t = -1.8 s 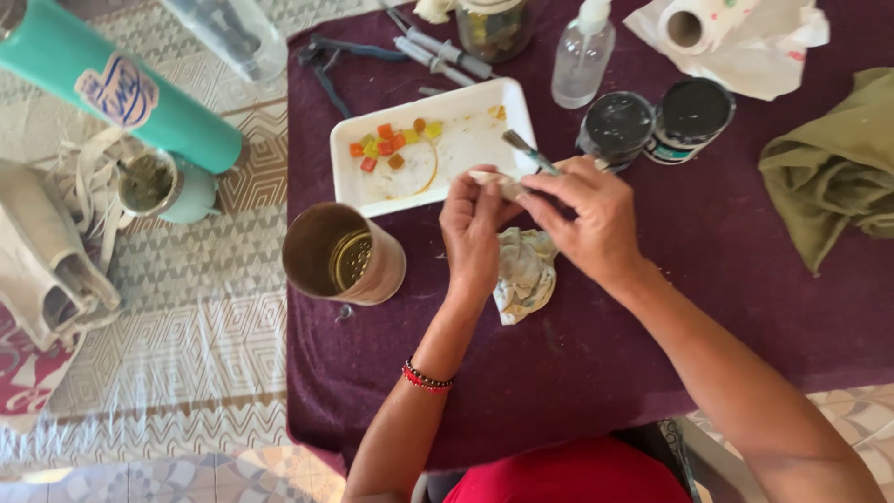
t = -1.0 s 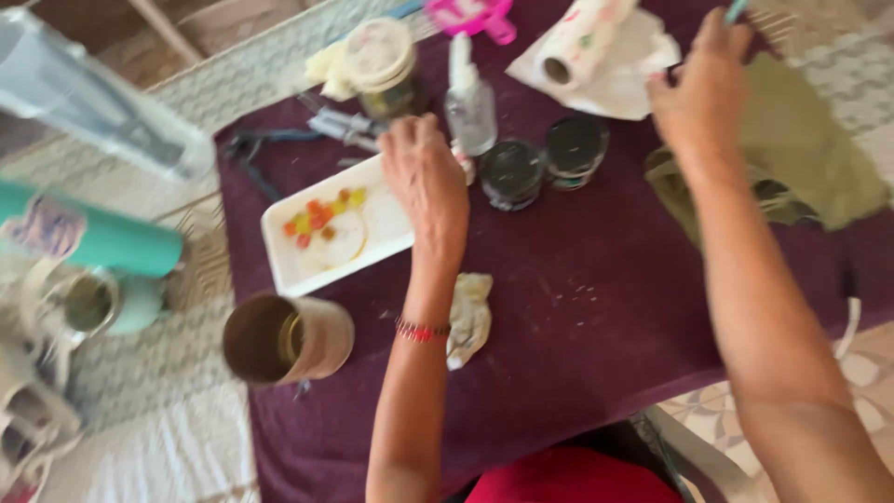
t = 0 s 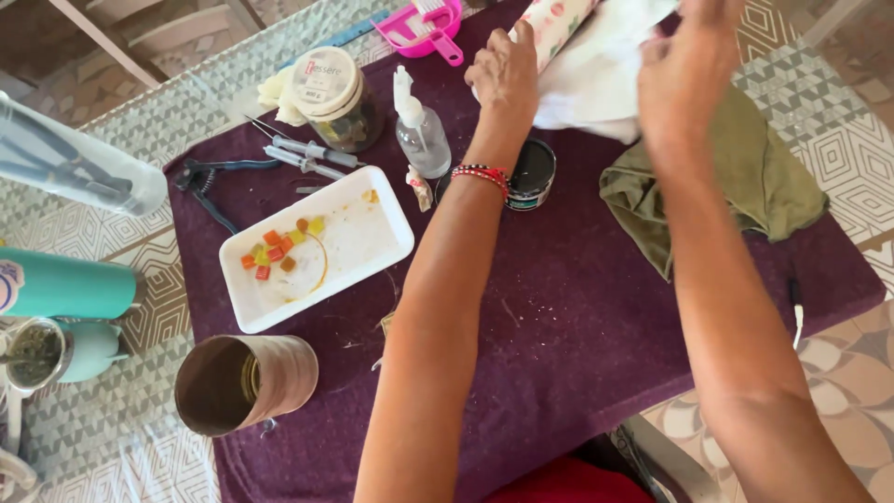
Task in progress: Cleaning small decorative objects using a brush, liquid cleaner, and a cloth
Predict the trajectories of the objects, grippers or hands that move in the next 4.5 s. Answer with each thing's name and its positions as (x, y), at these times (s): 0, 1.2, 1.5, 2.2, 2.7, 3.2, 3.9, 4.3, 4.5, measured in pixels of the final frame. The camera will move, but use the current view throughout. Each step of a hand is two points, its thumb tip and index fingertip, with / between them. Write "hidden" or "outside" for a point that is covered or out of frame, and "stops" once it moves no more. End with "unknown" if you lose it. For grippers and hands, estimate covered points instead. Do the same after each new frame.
small teal paintbrush: hidden hidden hidden hidden (527, 218) (527, 217) (456, 205) stops
printed paper towel roll: (548, 31) hidden hidden (563, 46) (524, 82) (454, 147) stops
printed paper towel sheet: (603, 73) (590, 66) (587, 65) (539, 97) (476, 136) (403, 236) (401, 275) (433, 306) (428, 300)
left hand: (515, 72)/(516, 28) (510, 25)/outside (515, 43)/outside (556, 114)/(521, 12) (357, 186)/(488, 137) (409, 303)/(402, 272) (348, 303)/(357, 304) (340, 322)/(338, 299) (330, 322)/(330, 283)

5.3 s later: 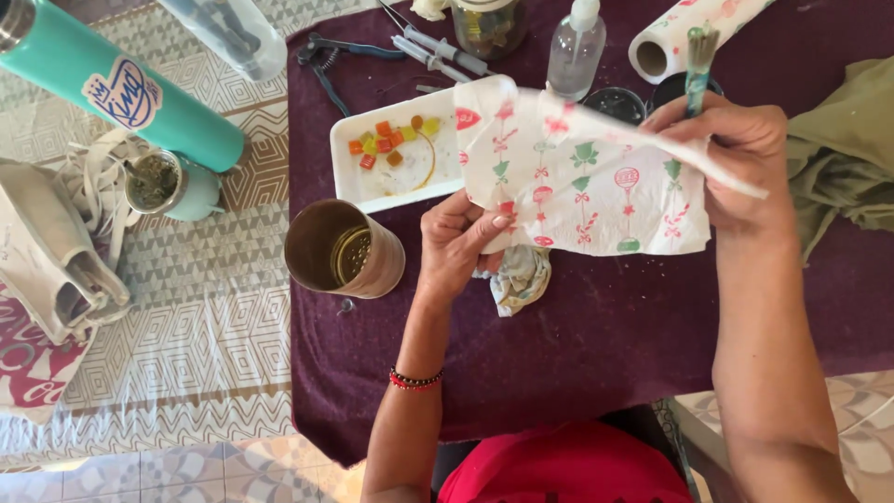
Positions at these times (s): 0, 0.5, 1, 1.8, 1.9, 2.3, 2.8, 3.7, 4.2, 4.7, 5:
small teal paintbrush: (694, 95) (702, 49) (736, 60) (663, 110) (641, 116) (541, 187) (524, 158) (476, 183) (485, 181) (497, 182) (504, 183)
printed paper towel sheet: (587, 175) (587, 141) (558, 154) (579, 195) (580, 213) (532, 201) (503, 170) (487, 169) (497, 154) (507, 153) (512, 158)
clear spray bottle: (576, 52) (576, 52) (576, 52) (576, 52) (576, 52) (576, 52) (576, 52) (576, 52) (573, 153) (571, 250) (572, 247)
left hand: (507, 216)/(507, 207) (493, 206)/(504, 190) (465, 198)/(438, 182) (547, 239)/(507, 169) (563, 254)/(510, 162) (500, 203)/(505, 193) (517, 204)/(518, 189) (478, 182)/(474, 167) (488, 189)/(474, 161) (501, 192)/(482, 182) (508, 193)/(486, 181)
right hand: (671, 150)/(673, 133) (668, 143)/(676, 128) (656, 124)/(679, 78) (619, 151)/(621, 140) (603, 159)/(605, 144) (536, 212)/(525, 200) (528, 199)/(513, 193) (551, 48)/outside unknown

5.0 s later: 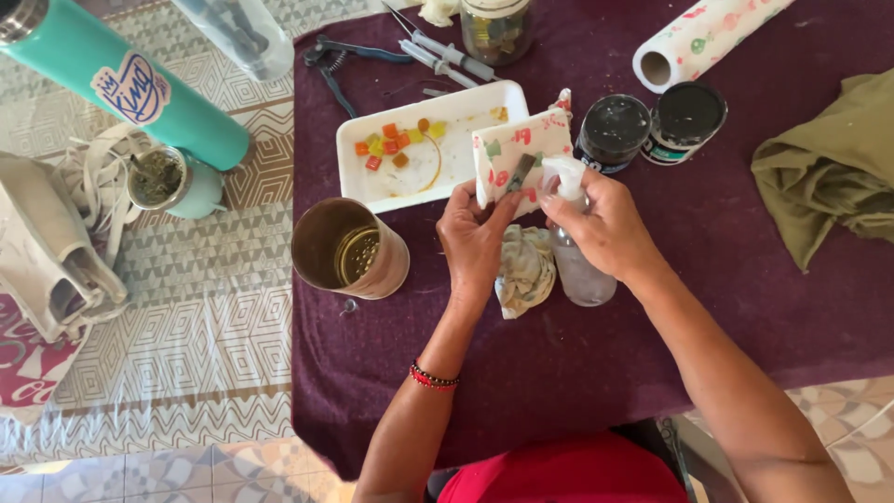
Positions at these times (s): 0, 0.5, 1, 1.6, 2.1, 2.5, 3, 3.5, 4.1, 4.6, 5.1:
small teal paintbrush: (513, 184) (512, 185) (515, 185) (516, 186) (519, 188) (519, 186) (520, 185) (517, 184) (514, 184) (493, 180) (496, 189)
printed paper towel sheet: (521, 159) (518, 161) (520, 160) (522, 162) (526, 165) (524, 162) (526, 163) (523, 162) (520, 161) (502, 158) (508, 161)
clear spray bottle: (580, 249) (582, 249) (585, 247) (587, 247) (585, 241) (588, 247) (592, 243) (591, 246) (598, 230) (573, 6) (588, 27)
left hand: (517, 194)/(495, 182) (521, 193)/(494, 177) (524, 196)/(504, 182) (525, 196)/(509, 186) (527, 198)/(510, 187) (527, 196)/(510, 184) (526, 198)/(509, 185) (524, 197)/(507, 185) (521, 194)/(504, 182) (497, 188)/(486, 179) (500, 201)/(483, 167)
right hand: (538, 201)/(548, 203) (544, 201)/(555, 202) (546, 196)/(561, 196) (549, 196)/(565, 195) (549, 193)/(563, 191) (540, 202)/(558, 196) (553, 195)/(571, 193) (545, 209)/(558, 196) (559, 184)/(571, 173) outside (610, 46)/(595, 29)

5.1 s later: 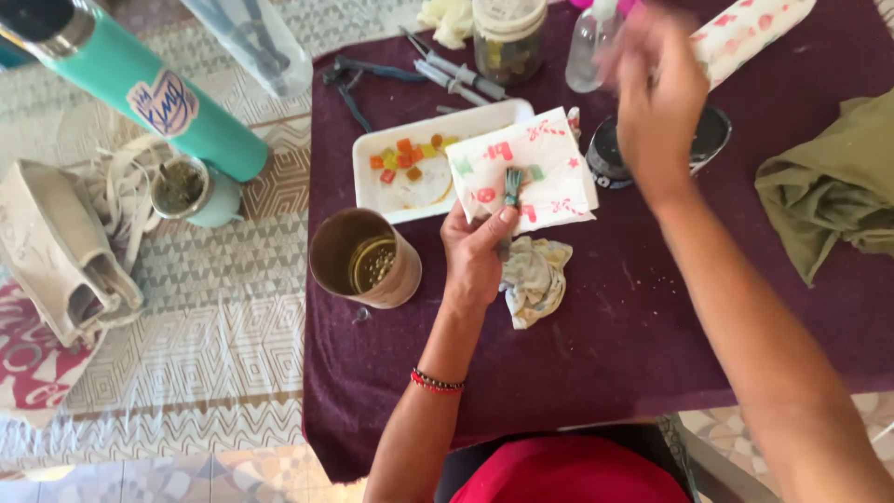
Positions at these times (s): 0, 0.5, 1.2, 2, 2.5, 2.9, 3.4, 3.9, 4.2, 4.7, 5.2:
small teal paintbrush: (510, 200) (526, 203) (547, 207) (551, 206) (561, 191) (555, 185) (548, 202) (565, 205) (548, 189) (588, 158) (563, 213)
printed paper towel sheet: (522, 173) (547, 171) (585, 156) (585, 147) (642, 119) (587, 163) (570, 163) (584, 172) (589, 159) (575, 169) (596, 169)
left hand: (515, 211)/(498, 178) (537, 213)/(510, 192) (547, 214)/(542, 211) (546, 213)/(555, 222) (541, 215)/(550, 227) (539, 211)/(550, 221) (542, 214)/(546, 211) (547, 220)/(562, 228) (534, 213)/(549, 216) (548, 214)/(552, 200) (555, 229)/(556, 214)
right hand: (622, 66)/(608, 50) (532, 198)/(533, 186) (560, 171)/(572, 149) (575, 165)/(572, 165) (642, 125)/(643, 124) (585, 178)/(598, 153) (583, 170)/(586, 158) (599, 163)/(595, 172) (618, 147)/(608, 145) (571, 178)/(582, 158) (610, 157)/(587, 173)

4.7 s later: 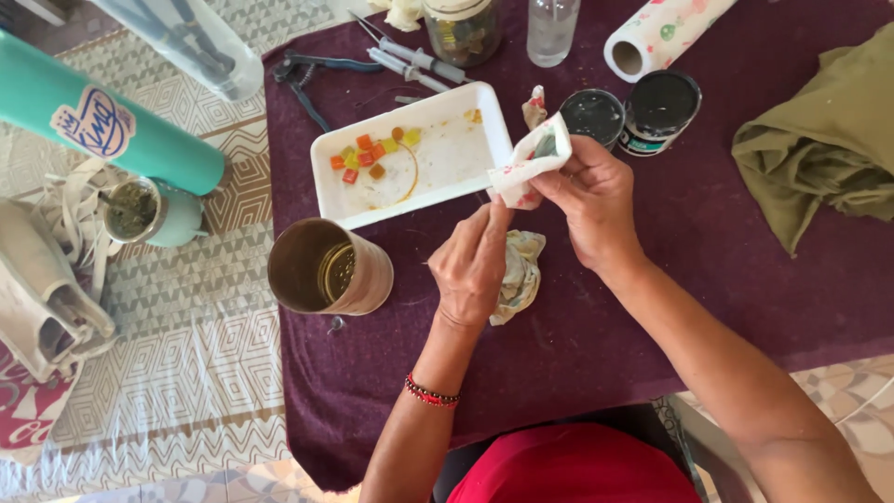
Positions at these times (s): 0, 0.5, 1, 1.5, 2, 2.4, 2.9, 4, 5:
small teal paintbrush: (542, 149) (525, 208) (528, 157) (533, 205) (511, 186) (504, 181) (524, 162) (501, 181) (532, 200)
printed paper towel sheet: (532, 159) (555, 158) (518, 185) (570, 148) (557, 159) (575, 151) (512, 202) (537, 141) (567, 149)
left hand: (506, 212)/(508, 197) (517, 225)/(518, 209) (508, 222)/(512, 224) (522, 227)/(523, 222) (502, 220)/(508, 216) (492, 219)/(493, 192) (491, 225)/(495, 210) (476, 224)/(483, 208) (505, 235)/(511, 219)
right hand: (529, 170)/(540, 148) (568, 143)/(547, 162) (511, 187)/(514, 205) (560, 146)/(566, 137) (536, 162)/(530, 177) (567, 148)/(584, 140) (519, 200)/(496, 196) (543, 191)/(531, 164) (569, 134)/(559, 164)

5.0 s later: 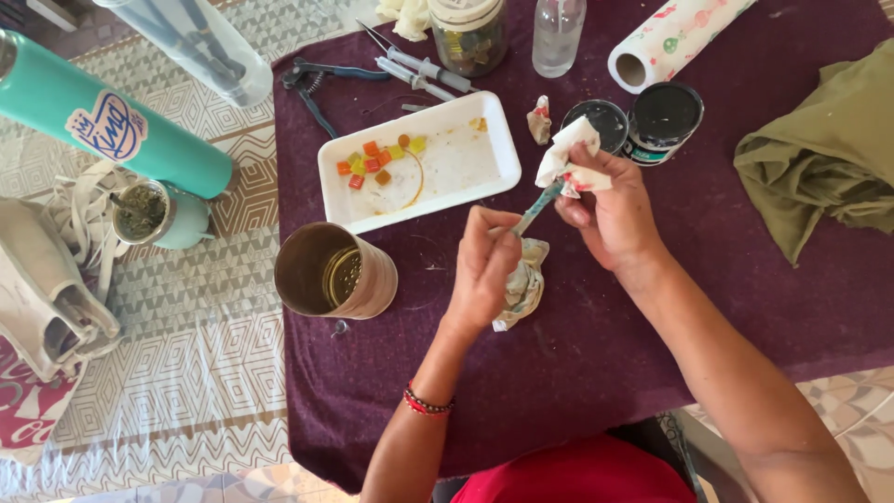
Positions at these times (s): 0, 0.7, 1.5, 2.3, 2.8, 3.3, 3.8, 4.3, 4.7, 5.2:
small teal paintbrush: (538, 207) (536, 203) (545, 193) (541, 199) (536, 195) (527, 191) (538, 196) (547, 194) (546, 199) (540, 204)
printed paper towel sheet: (573, 156) (569, 156) (585, 163) (584, 160) (578, 166) (601, 140) (583, 172) (599, 153) (598, 154) (599, 164)
left hand: (510, 241)/(517, 225) (519, 233)/(519, 212) (500, 237)/(533, 195) (526, 235)/(543, 207) (522, 234)/(543, 214) (509, 229)/(520, 200) (508, 230)/(527, 198) (510, 229)/(532, 200) (524, 236)/(545, 212) (517, 239)/(543, 220)
right hand: (575, 143)/(565, 171) (554, 160)/(558, 197) (573, 158)/(574, 184) (575, 171)/(574, 187) (561, 171)/(563, 188) (595, 142)/(575, 171) (555, 162)/(566, 185) (577, 151)/(576, 176) (576, 168)/(565, 175) (572, 166)/(560, 174)

